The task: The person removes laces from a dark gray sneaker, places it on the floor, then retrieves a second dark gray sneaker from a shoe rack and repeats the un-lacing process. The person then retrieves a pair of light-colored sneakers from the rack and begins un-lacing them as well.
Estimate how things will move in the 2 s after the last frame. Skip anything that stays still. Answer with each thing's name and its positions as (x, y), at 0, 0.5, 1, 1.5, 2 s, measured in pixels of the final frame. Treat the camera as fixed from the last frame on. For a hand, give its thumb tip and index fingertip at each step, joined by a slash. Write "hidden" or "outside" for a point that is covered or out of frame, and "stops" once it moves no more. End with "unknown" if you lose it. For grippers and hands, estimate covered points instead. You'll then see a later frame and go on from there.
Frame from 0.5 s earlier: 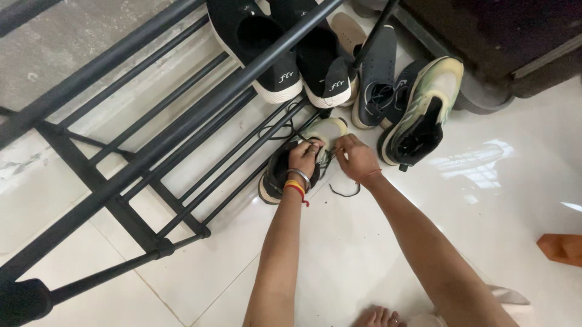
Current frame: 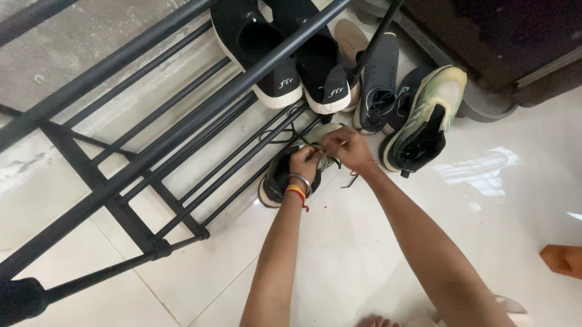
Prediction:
black shoelace: (331, 158) (321, 149) (285, 132) (342, 156) (325, 154)
right hand: (330, 146)/(326, 140) (311, 138)/(314, 135) (280, 136)/(269, 128) (351, 154)/(350, 154) (315, 133)/(314, 140)

